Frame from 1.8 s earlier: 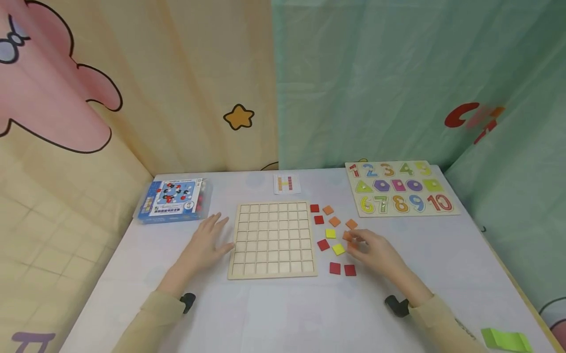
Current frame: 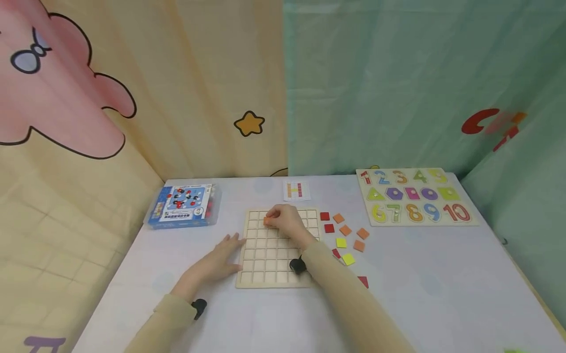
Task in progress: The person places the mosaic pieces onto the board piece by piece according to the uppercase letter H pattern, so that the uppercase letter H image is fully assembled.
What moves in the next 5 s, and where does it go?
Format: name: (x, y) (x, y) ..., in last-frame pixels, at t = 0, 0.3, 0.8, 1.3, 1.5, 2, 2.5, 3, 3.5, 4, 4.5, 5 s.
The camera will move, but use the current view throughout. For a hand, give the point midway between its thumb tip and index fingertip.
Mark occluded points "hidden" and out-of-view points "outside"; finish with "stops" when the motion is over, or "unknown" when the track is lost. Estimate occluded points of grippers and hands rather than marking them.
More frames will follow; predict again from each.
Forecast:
orange square tile: (359, 246) (359, 246) (359, 246) (359, 246) (359, 246) (359, 245) (360, 244) (326, 229) (267, 226) (262, 231) stops
right hand: (263, 221) (258, 223) (265, 221) (342, 225) (359, 233) (355, 244) (356, 249) (322, 230) (265, 226) (258, 230) (260, 233) (293, 226)

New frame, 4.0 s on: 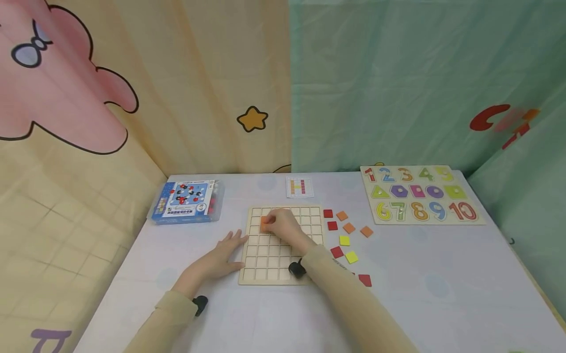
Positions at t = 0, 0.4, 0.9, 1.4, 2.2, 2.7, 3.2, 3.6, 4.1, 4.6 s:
orange square tile: (366, 231) (366, 231) (366, 231) (366, 231) (365, 232) (364, 233) (317, 229) (273, 233) (264, 238) (262, 239)
right hand: (261, 227) (262, 229) (296, 224) (366, 228) (364, 232) (362, 234) (315, 230) (271, 233) (262, 238) (262, 240)

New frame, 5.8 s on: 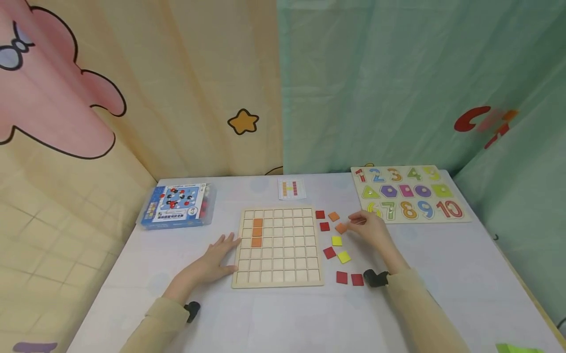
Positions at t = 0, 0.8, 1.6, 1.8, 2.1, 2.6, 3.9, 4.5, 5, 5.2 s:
orange square tile: (341, 228) (340, 228) (328, 227) (306, 227) (274, 233) (259, 248) (256, 253) stops
right hand: (346, 223) (339, 229) (325, 227) (304, 228) (271, 235) (255, 248) (293, 223) (332, 210) (330, 215) (331, 216)

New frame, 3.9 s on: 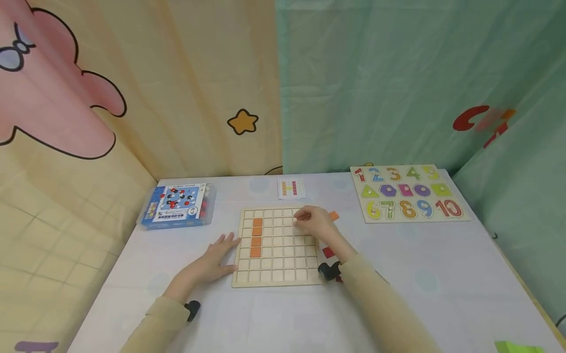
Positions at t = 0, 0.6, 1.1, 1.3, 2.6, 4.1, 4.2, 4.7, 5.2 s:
orange square tile: (334, 216) (333, 216) (333, 215) (333, 216) (258, 260) (254, 264) stops
right hand: (292, 222) (331, 209) (330, 215) (330, 215) (253, 262) (263, 258) (274, 253) (337, 243) (344, 249)

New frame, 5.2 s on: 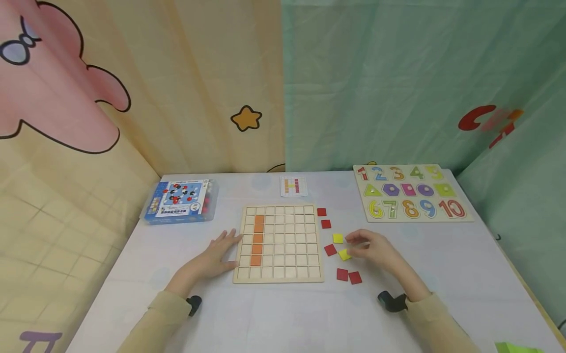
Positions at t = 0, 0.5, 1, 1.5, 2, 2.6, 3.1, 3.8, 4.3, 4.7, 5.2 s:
yellow square tile: (344, 255) (344, 254) (346, 254) (338, 248) (289, 233) (268, 237) stops
right hand: (345, 247) (342, 255) (343, 258) (336, 251) (288, 234) (265, 237) (266, 238) (317, 225) (341, 229) (338, 237) (337, 240)

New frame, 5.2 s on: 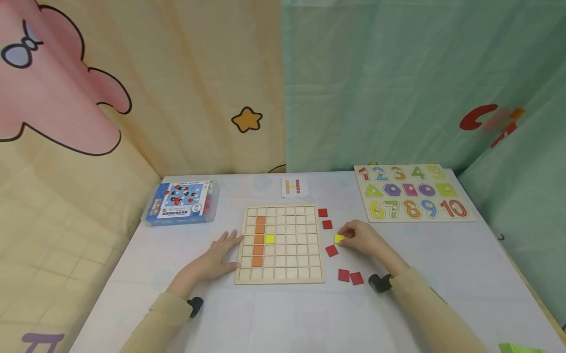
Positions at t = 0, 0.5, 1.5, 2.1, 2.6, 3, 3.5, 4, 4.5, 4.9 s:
yellow square tile: (340, 238) (341, 238) (280, 235) stops
right hand: (338, 240) (340, 241) (280, 234) (278, 238) (279, 235) (303, 218) (326, 214) (327, 221) stops

